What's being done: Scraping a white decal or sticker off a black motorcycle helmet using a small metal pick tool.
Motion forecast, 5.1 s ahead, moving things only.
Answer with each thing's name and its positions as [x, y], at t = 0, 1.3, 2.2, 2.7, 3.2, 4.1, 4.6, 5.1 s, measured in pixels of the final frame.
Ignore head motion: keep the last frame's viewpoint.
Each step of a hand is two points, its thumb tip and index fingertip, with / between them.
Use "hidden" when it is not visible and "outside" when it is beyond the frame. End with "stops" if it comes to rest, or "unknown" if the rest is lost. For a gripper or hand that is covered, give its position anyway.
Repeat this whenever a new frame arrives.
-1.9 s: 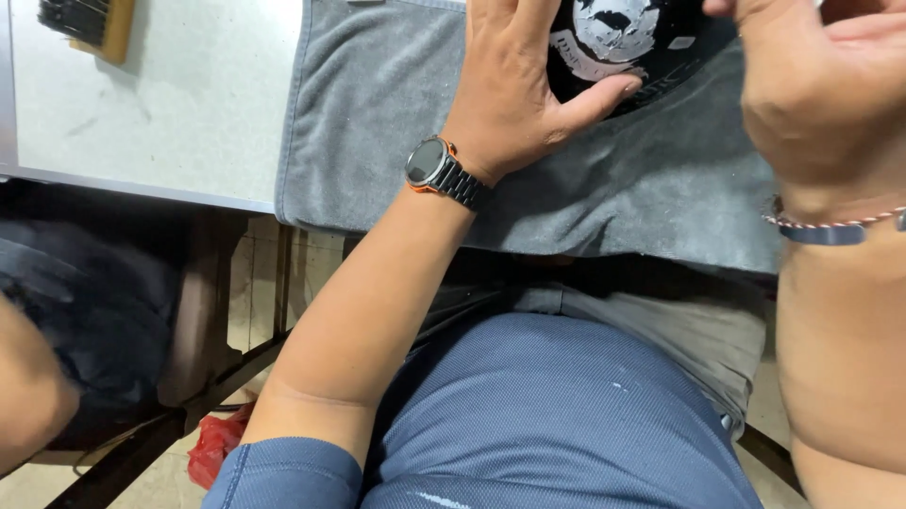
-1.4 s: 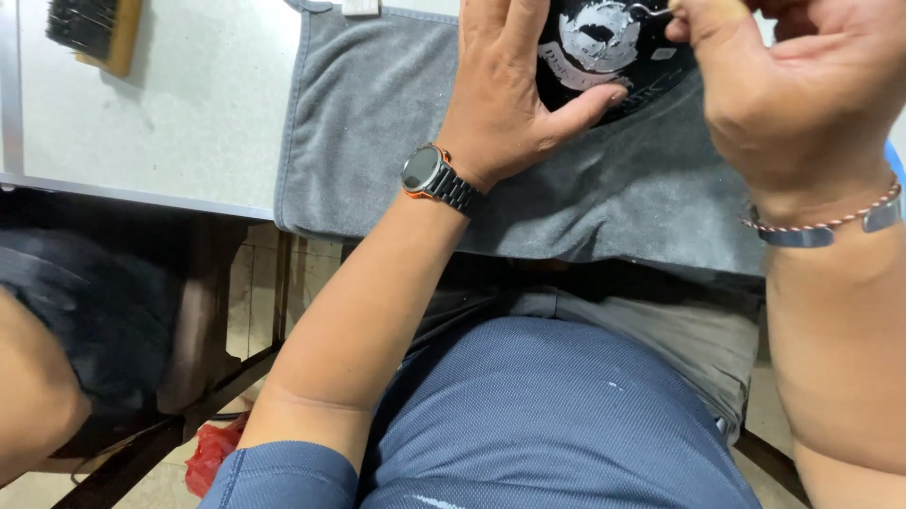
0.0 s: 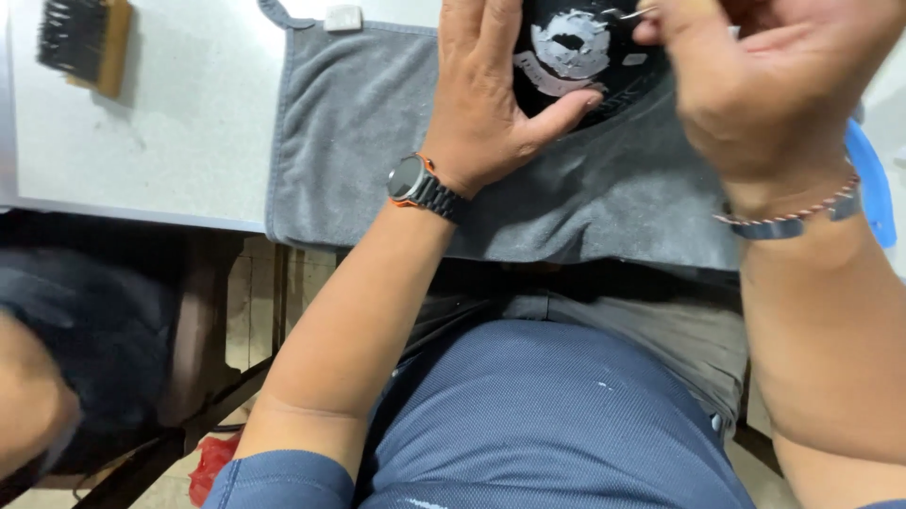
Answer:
white-handled metal pick tool: [651, 11] [806, 214] [738, 209] [718, 210] [712, 226] [752, 185] [782, 48] [759, 18]
left hand: [593, 92]/outside [627, 203]/[623, 212] [644, 240]/[640, 251] [604, 262]/[605, 266] [585, 263]/[583, 278] unknown
right hand: outside/[671, 11] [731, 194]/[751, 199] [687, 216]/[702, 211] [660, 234]/[671, 228] [663, 251]/[673, 238] [680, 190]/[685, 189] [664, 13]/[712, 39] outside/[682, 34]

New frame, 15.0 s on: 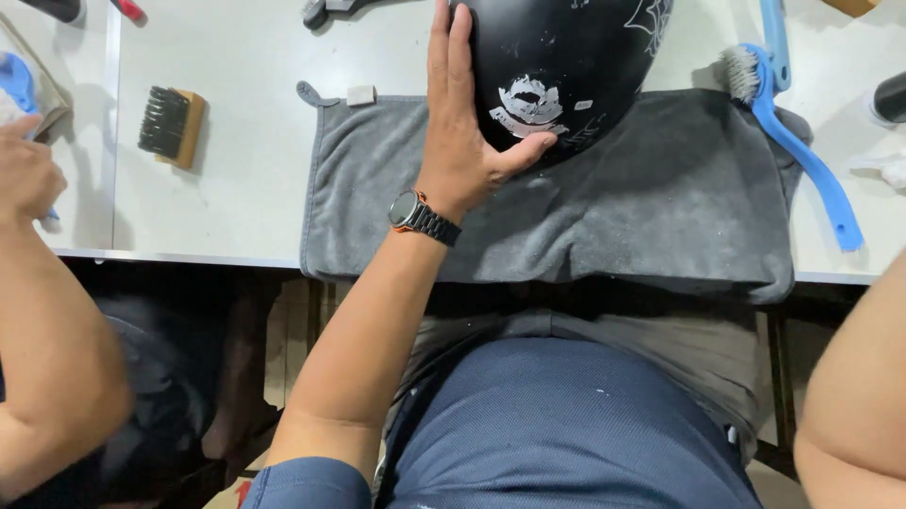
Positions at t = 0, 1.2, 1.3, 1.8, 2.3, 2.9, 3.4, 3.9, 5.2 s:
white-handled metal pick tool: hidden [604, 20] [603, 23] [557, 52] [561, 53] [543, 56] [538, 64] [545, 59] hidden
left hand: [555, 132]/[460, 13] [565, 135]/[479, 36] [567, 135]/[480, 37] [565, 135]/[479, 38] [562, 134]/[476, 37] [562, 133]/[472, 36] [563, 132]/[475, 33] [560, 133]/[476, 40] [562, 130]/[483, 44]
right hand: outside [563, 26]/[578, 38] [561, 25]/[579, 34] [571, 21]/[649, 66] [572, 26]/[643, 61] [556, 27]/[633, 56] [547, 39]/[588, 64] [558, 23]/[634, 64] unknown

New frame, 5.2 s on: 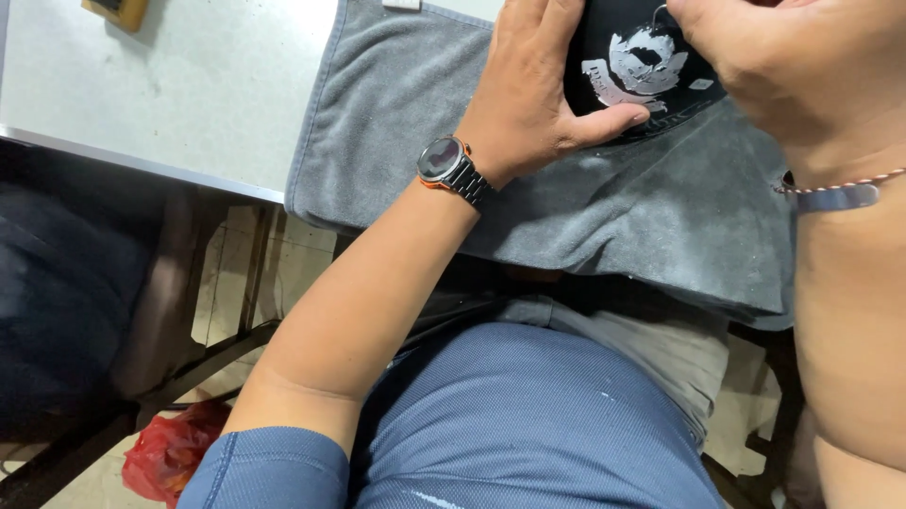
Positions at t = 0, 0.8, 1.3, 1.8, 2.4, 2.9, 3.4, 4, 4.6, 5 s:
white-handled metal pick tool: hidden hidden [857, 14] [852, 13] [865, 8] [864, 3] [870, 3] [863, 15] [861, 41] [874, 47]

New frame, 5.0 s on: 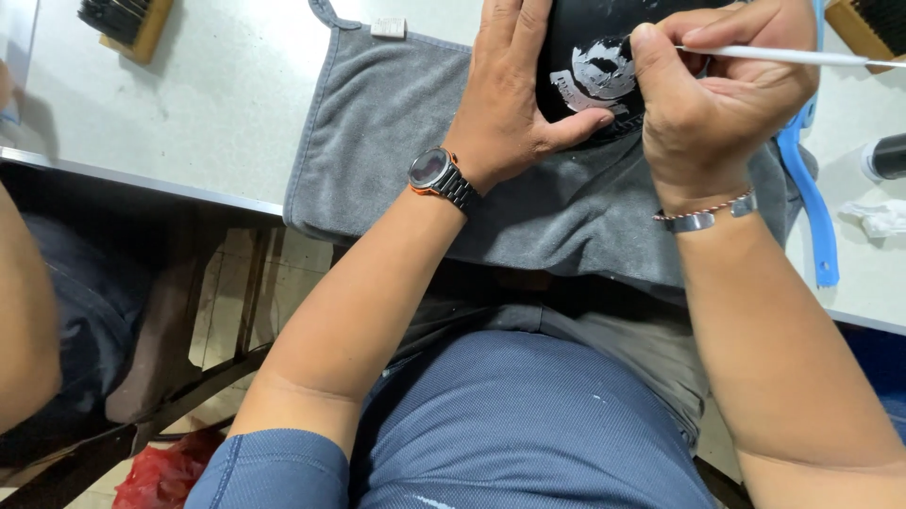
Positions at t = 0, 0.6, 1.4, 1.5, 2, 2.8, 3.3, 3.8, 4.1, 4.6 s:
white-handled metal pick tool: [779, 55] [779, 34] [767, 28] [759, 30] [765, 26] [763, 26] [777, 25] [801, 18] [823, 45] [785, 171]
left hand: [612, 114]/outside [611, 114]/outside [612, 116]/outside [612, 116]/outside [610, 116]/outside [611, 116]/outside [609, 117]/outside [610, 109]/outside [641, 59]/[648, 50] [529, 139]/[534, 140]
right hand: [643, 16]/[701, 41] [641, 18]/[692, 37] [645, 16]/[678, 46] [643, 13]/[670, 42] [652, 14]/[695, 41] [633, 16]/[661, 45] [636, 14]/[687, 39] [650, 9]/[714, 26] [643, 23]/[724, 43] [694, 152]/[737, 163]

